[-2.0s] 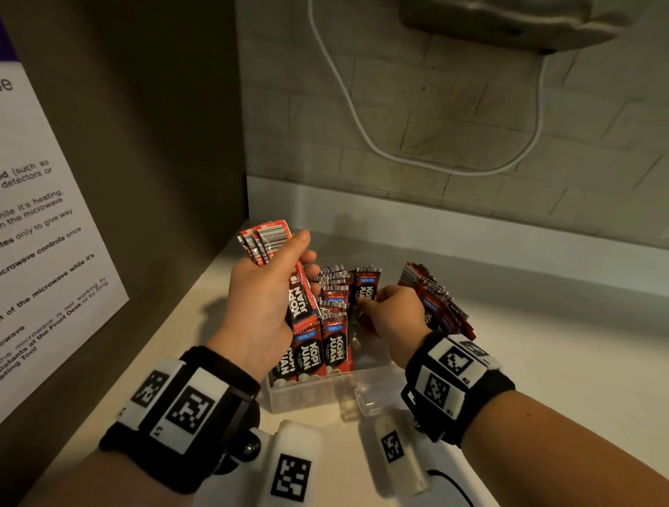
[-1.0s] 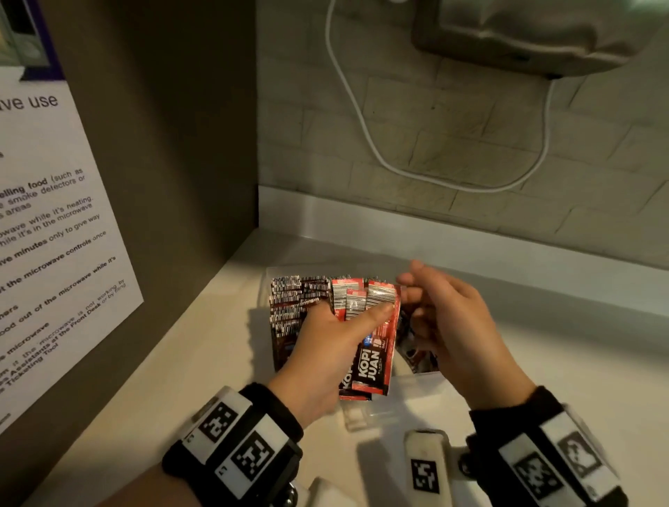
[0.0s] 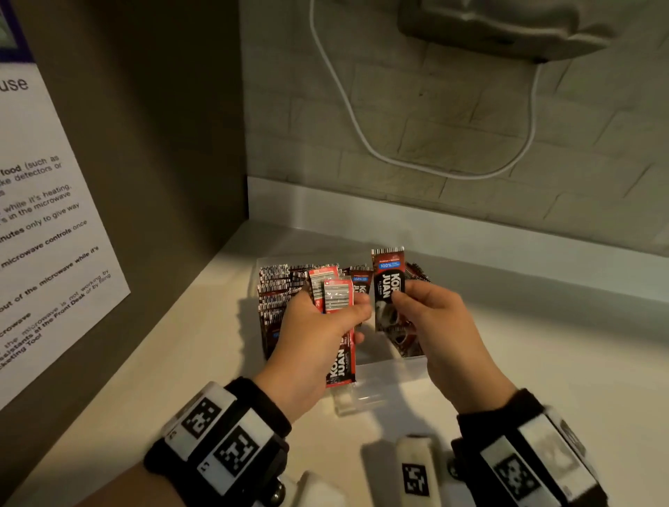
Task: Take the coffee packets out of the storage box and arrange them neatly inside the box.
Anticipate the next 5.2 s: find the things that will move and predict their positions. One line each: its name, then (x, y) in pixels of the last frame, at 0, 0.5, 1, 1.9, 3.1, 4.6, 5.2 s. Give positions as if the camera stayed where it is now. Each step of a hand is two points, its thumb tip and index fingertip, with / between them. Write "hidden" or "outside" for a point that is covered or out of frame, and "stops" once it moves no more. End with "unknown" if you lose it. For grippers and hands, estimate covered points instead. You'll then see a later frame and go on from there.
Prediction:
red and black coffee packet: (389, 289) (366, 303) (358, 302) (357, 296) (355, 289) stops
left hand: (370, 308)/(363, 298) (369, 321)/(363, 308) (369, 319)/(364, 310) (366, 322)/(365, 312) (365, 322)/(363, 312) (371, 319)/(366, 306) (377, 319)/(370, 305)
right hand: (391, 295)/(375, 294) (365, 314)/(364, 309) (359, 311)/(366, 304) (358, 310)/(358, 314) (354, 310)/(361, 320) (364, 325)/(376, 342) (369, 335)/(377, 353)

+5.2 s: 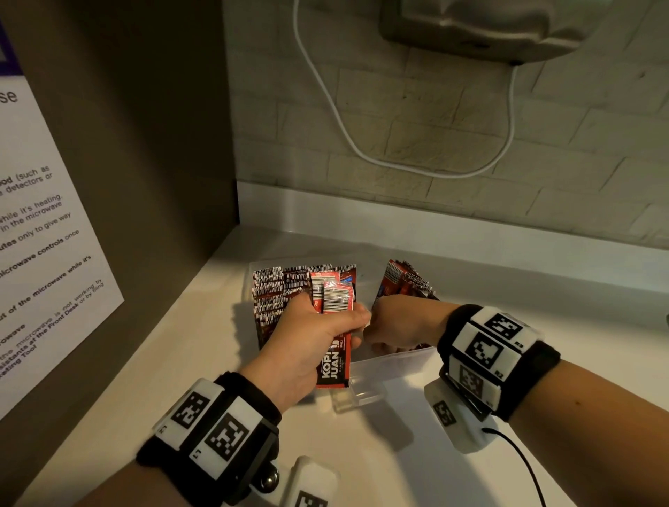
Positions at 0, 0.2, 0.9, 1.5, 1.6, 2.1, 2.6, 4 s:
small bunch of red coffee packets: (333, 330) (336, 329) (322, 308) (333, 324) (331, 323) (329, 324) (329, 325) (349, 325)
red and black coffee packet: hidden hidden (369, 272) (379, 291) (367, 300) (351, 298) (349, 296) hidden
left hand: (370, 316)/(364, 303) (361, 304)/(365, 305) (343, 257)/(356, 277) (346, 280)/(361, 296) (344, 282)/(357, 296) (348, 292)/(355, 301) (348, 289)/(354, 300) (358, 287)/(366, 286)
right hand: (363, 333)/(372, 350) (364, 327)/(371, 346) (396, 274)/(405, 261) (389, 295)/(393, 289) (374, 305)/(376, 299) (354, 305)/(357, 301) (364, 306)/(360, 313) (364, 256)/(362, 262)

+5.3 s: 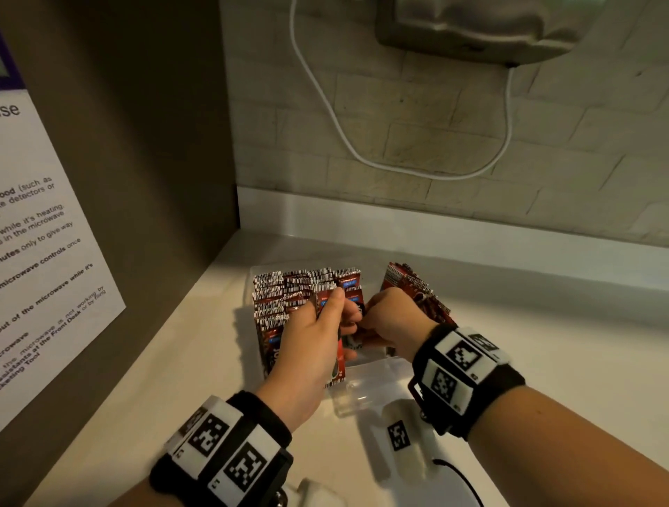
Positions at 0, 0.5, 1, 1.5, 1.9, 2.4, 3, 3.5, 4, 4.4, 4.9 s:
small bunch of red coffee packets: (334, 337) (335, 339) (334, 340) (337, 335) (358, 329) hidden hidden hidden hidden hidden hidden
red and black coffee packet: hidden hidden hidden hidden (361, 304) (382, 282) (353, 321) (352, 307) (347, 304) stops
left hand: (340, 286)/(361, 307) (338, 287)/(355, 308) (337, 285)/(355, 308) (342, 289)/(358, 311) (373, 307)/(386, 316) (293, 265)/(265, 229) (294, 366)/(291, 307) (296, 370)/(286, 302) (298, 369)/(286, 301) (297, 370)/(286, 303) (299, 362)/(290, 313)
right hand: (360, 320)/(357, 314) (357, 319)/(361, 319) (352, 317)/(355, 319) (377, 294)/(370, 282) (362, 273)/(365, 278) (385, 278)/(385, 270) (361, 333)/(365, 333) (350, 319)/(356, 326) (348, 317)/(345, 319) (345, 318)/(343, 322) (346, 324)/(347, 324)

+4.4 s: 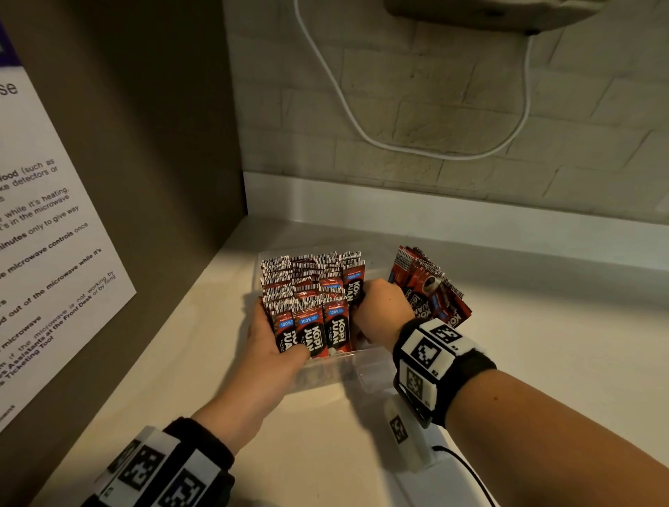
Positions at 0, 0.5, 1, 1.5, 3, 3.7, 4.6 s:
thick bunch of red coffee packets: (430, 287) (430, 287) (430, 287) (415, 278) (424, 273) (422, 276) (424, 284)
left hand: (307, 353)/(295, 287) (308, 346)/(299, 297) (306, 334)/(280, 284) (411, 330)/(400, 280) (431, 318)/(403, 279) (435, 306)/(403, 279) (439, 308)/(416, 277)
right hand: (354, 303)/(352, 306) (356, 309)/(356, 309) (375, 311)/(378, 299) (391, 287)/(388, 299) (424, 286)/(432, 243) (436, 253)/(424, 235) (441, 294)/(404, 264)

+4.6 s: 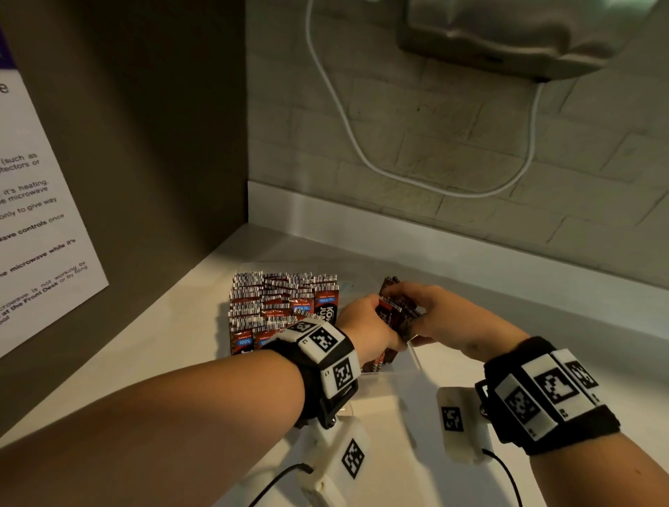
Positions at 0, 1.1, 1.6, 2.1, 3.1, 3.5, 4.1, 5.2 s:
thick bunch of red coffee packets: (393, 319) (378, 325) (378, 321) (304, 267) (302, 358) (306, 360) (309, 348) (303, 357)
red and black coffee packet: hidden hidden hidden (339, 370) (339, 348) (334, 320) (336, 308) hidden
left hand: (408, 346)/(393, 310) (395, 327)/(381, 305) (411, 314)/(380, 295) (319, 243)/(318, 238) (331, 349)/(335, 348) (336, 348)/(333, 349) (332, 340)/(338, 338) (333, 344)/(340, 342)
right hand: (410, 332)/(379, 294) (391, 313)/(391, 309) (389, 278)/(400, 295) (356, 317)/(358, 312) (350, 330)/(347, 326) (335, 301)/(334, 299) (328, 344)/(338, 332) (336, 332)/(340, 323)

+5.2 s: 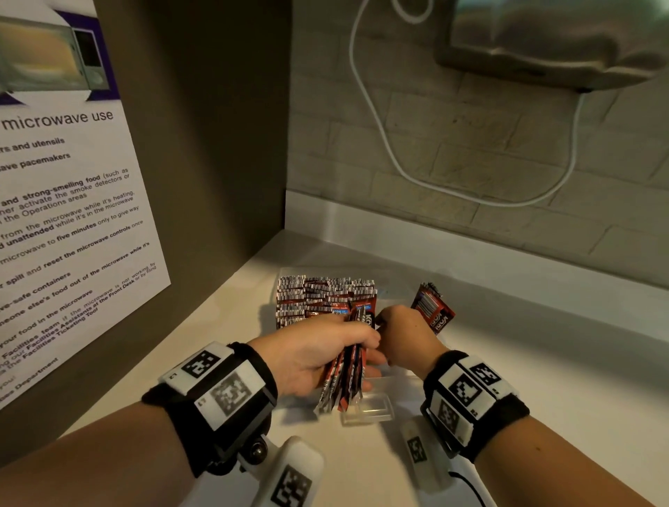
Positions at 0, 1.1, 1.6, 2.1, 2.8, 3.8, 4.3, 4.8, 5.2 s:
thick bunch of red coffee packets: (347, 358) (344, 317) (349, 317) (338, 305) (301, 267) (301, 268) (302, 269) (322, 278) (341, 269)
red and black coffee packet: hidden (399, 301) (385, 324) (386, 325) (387, 365) (371, 327) (371, 328) hidden hidden
left hand: (378, 347)/(384, 345) (383, 293)/(375, 301) (386, 314)/(375, 286) (385, 288)/(359, 274) (332, 242)/(309, 241) (332, 240)/(312, 242) (330, 240)/(309, 239) (341, 252)/(342, 238) (346, 245)/(353, 242)
right hand: (375, 336)/(377, 328) (401, 308)/(402, 296) (386, 294)/(383, 253) (380, 323)/(374, 313) (395, 354)/(394, 354) (361, 332)/(361, 323) (364, 342)/(365, 330) (365, 263)/(369, 269) (342, 280)/(329, 274)

